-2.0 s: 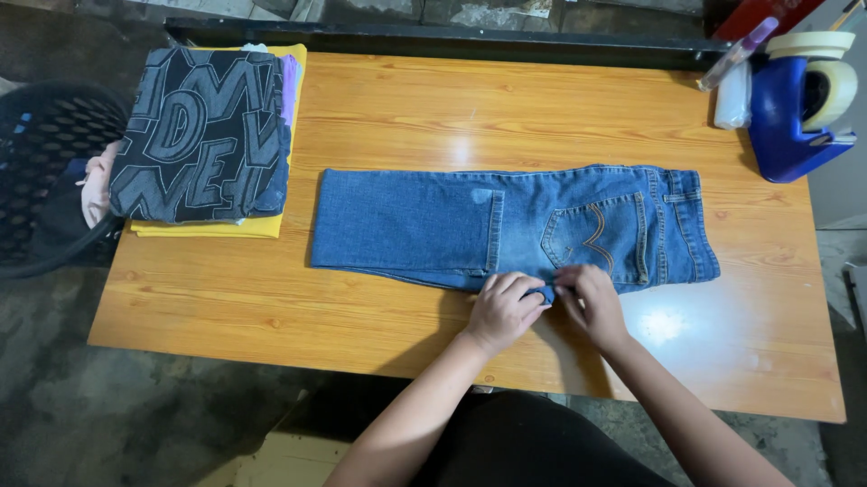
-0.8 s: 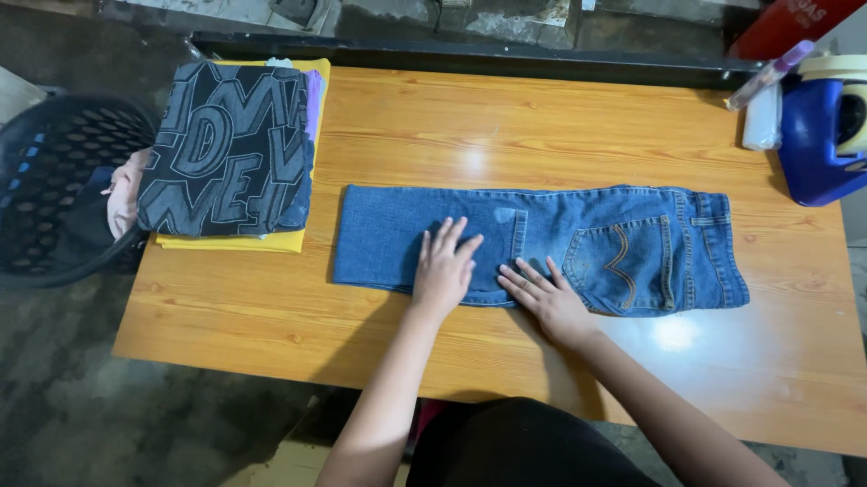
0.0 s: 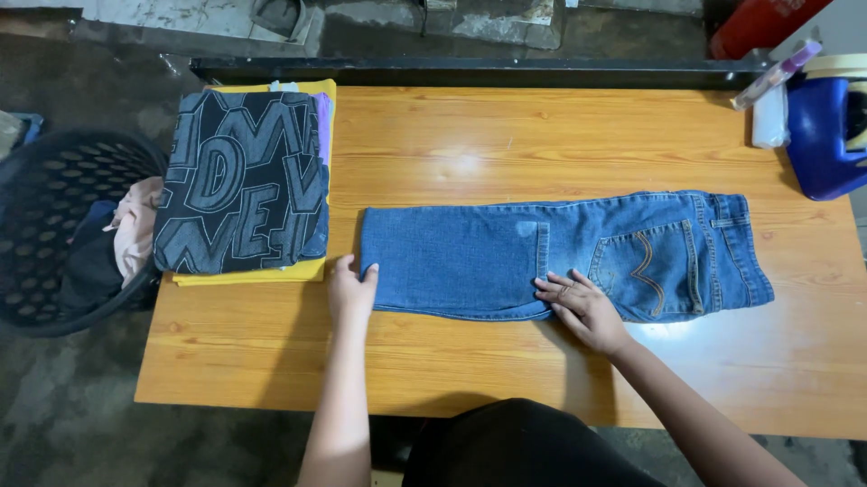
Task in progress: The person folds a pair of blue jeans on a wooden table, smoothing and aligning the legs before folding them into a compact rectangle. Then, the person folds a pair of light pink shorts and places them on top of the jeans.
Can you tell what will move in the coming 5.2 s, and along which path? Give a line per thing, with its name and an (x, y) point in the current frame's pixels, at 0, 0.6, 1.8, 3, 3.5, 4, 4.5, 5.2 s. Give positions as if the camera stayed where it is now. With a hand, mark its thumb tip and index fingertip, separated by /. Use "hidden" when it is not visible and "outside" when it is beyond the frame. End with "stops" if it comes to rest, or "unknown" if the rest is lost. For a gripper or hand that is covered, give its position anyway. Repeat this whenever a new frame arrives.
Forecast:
blue jeans: (566, 257) (578, 243) (516, 285) (508, 271) (506, 269) (508, 272) (505, 267) (506, 274)
left hand: (378, 265)/(356, 256) (622, 250)/(604, 228) (490, 236)/(471, 232) (463, 235)/(461, 206) (497, 275)/(481, 236) (439, 254)/(417, 229) (499, 338)/(483, 295) (448, 282)/(427, 251)
right hand: (558, 306)/(536, 297) (489, 348)/(500, 317) (552, 340)/(564, 343) (554, 277)/(568, 250) (504, 277)/(525, 233) (581, 246)/(586, 216) (508, 334)/(509, 295) (571, 311)/(583, 279)

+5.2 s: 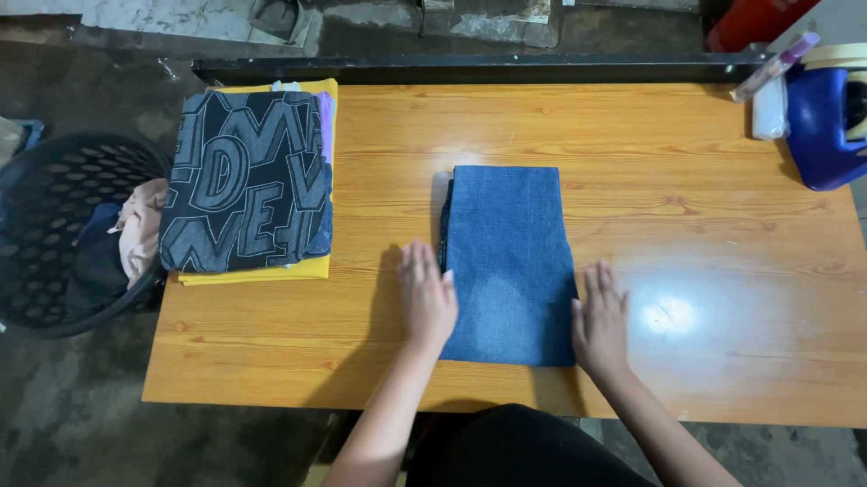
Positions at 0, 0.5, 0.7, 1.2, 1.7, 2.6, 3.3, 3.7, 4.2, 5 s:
blue jeans: (508, 266) (508, 260) (509, 263) (511, 279) (487, 235) (511, 267) (509, 271) (511, 275) (511, 278) (523, 294)
left hand: (451, 275)/(429, 244) (499, 266)/(480, 229) (495, 258)/(471, 224) (466, 214)/(442, 213) (498, 208)/(479, 187) (477, 288)/(477, 253) (460, 233)/(440, 203) (428, 223)/(423, 217) (434, 312)/(418, 312) (502, 202)/(500, 188)
right hand: (574, 302)/(585, 269) (503, 262)/(541, 220) (509, 250)/(557, 211) (538, 255)/(561, 246) (524, 228)/(523, 211) (481, 299)/(475, 263) (500, 310)/(528, 261) (568, 310)/(570, 273) (576, 235)/(611, 209) (584, 215)/(587, 211)

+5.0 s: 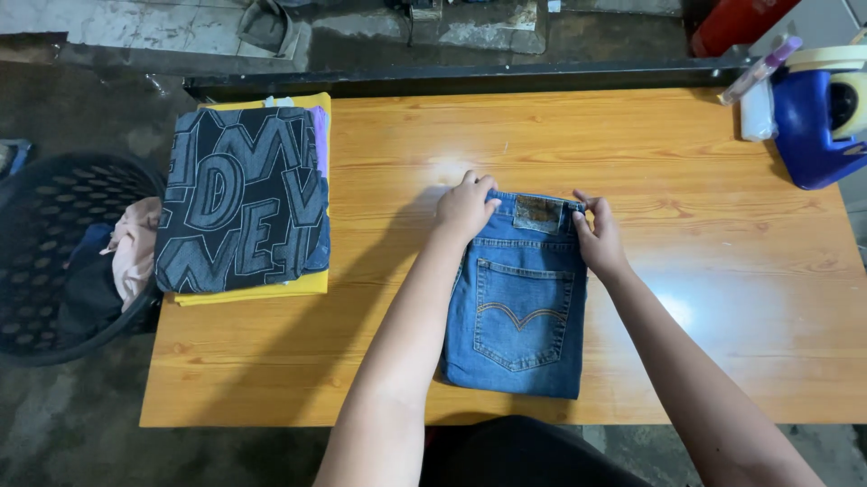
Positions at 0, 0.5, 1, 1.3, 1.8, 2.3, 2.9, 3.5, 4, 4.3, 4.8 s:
blue jeans: (520, 295) (515, 297) (516, 287) (518, 282) (520, 289) (520, 291) (510, 296) (486, 291) (255, 138) (235, 176) (248, 194)
left hand: (495, 204)/(493, 191) (479, 195)/(466, 194) (486, 246)/(486, 213) (514, 305)/(507, 262) (486, 260)/(464, 226) (479, 299)/(451, 278) (468, 322)/(468, 268) (437, 320)/(429, 267) (185, 184)/(137, 108) (185, 209)/(157, 154) (203, 223)/(184, 183)
right hand: (577, 214)/(580, 210) (565, 214)/(577, 216) (527, 255)/(536, 227) (507, 312)/(520, 267) (552, 261)/(588, 232) (555, 316)/(573, 308) (551, 326)/(555, 288) (532, 314)/(531, 270) (335, 163)/(333, 98) (289, 201)/(285, 157) (299, 244)/(299, 221)

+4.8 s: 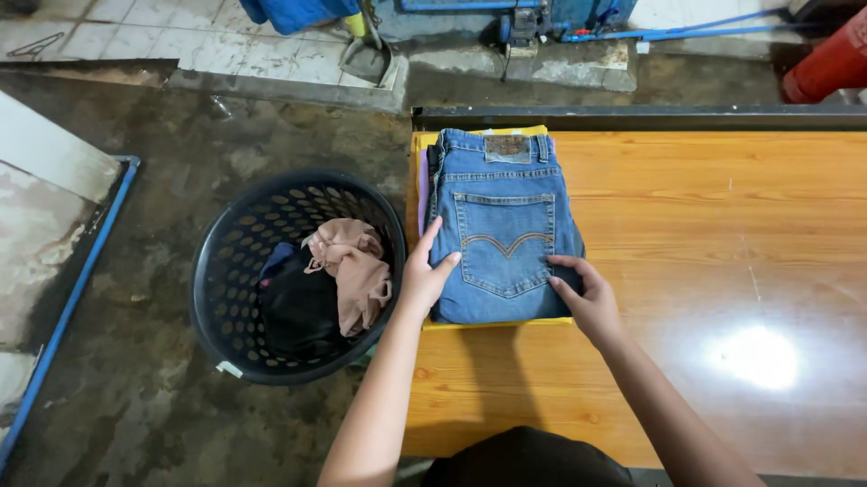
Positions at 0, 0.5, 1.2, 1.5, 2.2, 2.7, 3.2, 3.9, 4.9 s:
light pink shorts: (352, 269) (352, 269) (352, 269) (352, 269) (352, 261) (341, 272) (402, 324) (800, 389) (790, 309)
left hand: (458, 254)/(439, 215) (492, 257)/(493, 214) (496, 262)/(481, 221) (496, 263)/(481, 221) (346, 314)/(341, 306) (329, 327)/(333, 319) (398, 297)/(400, 285) (862, 382)/(811, 378) (640, 257)/(672, 208)
right hand: (551, 279)/(551, 256) (516, 253)/(512, 222) (502, 262)/(513, 221) (502, 263)/(513, 220) (367, 312)/(365, 291) (360, 285)/(348, 281) (448, 376)/(442, 368) (845, 389)/(827, 367) outside

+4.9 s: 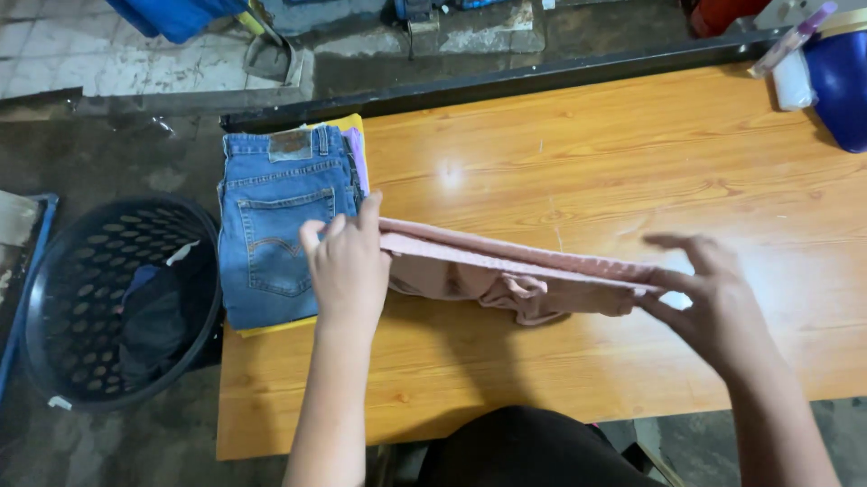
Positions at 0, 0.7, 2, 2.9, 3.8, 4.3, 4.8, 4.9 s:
light pink shorts: (508, 277) (545, 216) (546, 267) (524, 252) (546, 234) (521, 304) stops
left hand: (369, 248)/(377, 197) (523, 283)/(515, 264) (506, 292)/(500, 268) (530, 403)/(508, 372) (485, 231)/(476, 208) (463, 353)/(445, 321) (451, 256)/(451, 253) (447, 250)/(445, 246)
right hand: (632, 302)/(635, 280) (622, 333)/(641, 305) (602, 247)/(644, 224) (594, 377)/(589, 342) (606, 258)/(603, 245) (592, 289)/(591, 276) (598, 261)/(602, 264) (595, 253)/(596, 254)

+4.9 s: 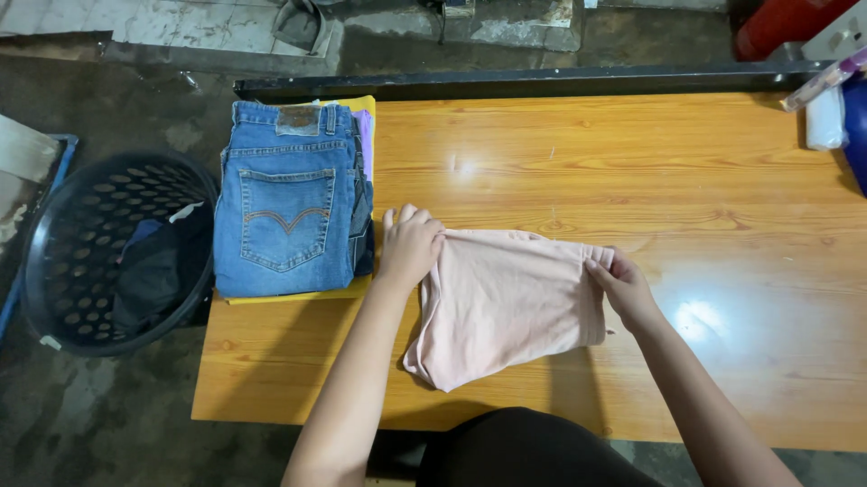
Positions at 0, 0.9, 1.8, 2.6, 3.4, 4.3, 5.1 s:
light pink shorts: (504, 302) (506, 294) (505, 301) (507, 303) (517, 298) (514, 290) (516, 286)
left hand: (442, 240)/(440, 236) (483, 282)/(461, 241) (463, 310)/(455, 283) (455, 252)/(458, 236) (492, 372)/(485, 370) (502, 292)/(469, 251) (505, 292)/(497, 256)
right hand: (589, 263)/(591, 265) (517, 293)/(532, 249) (524, 344)/(538, 293) (580, 279)/(576, 260) (588, 357)/(592, 338) (558, 281)/(572, 237) (517, 309)/(534, 265)

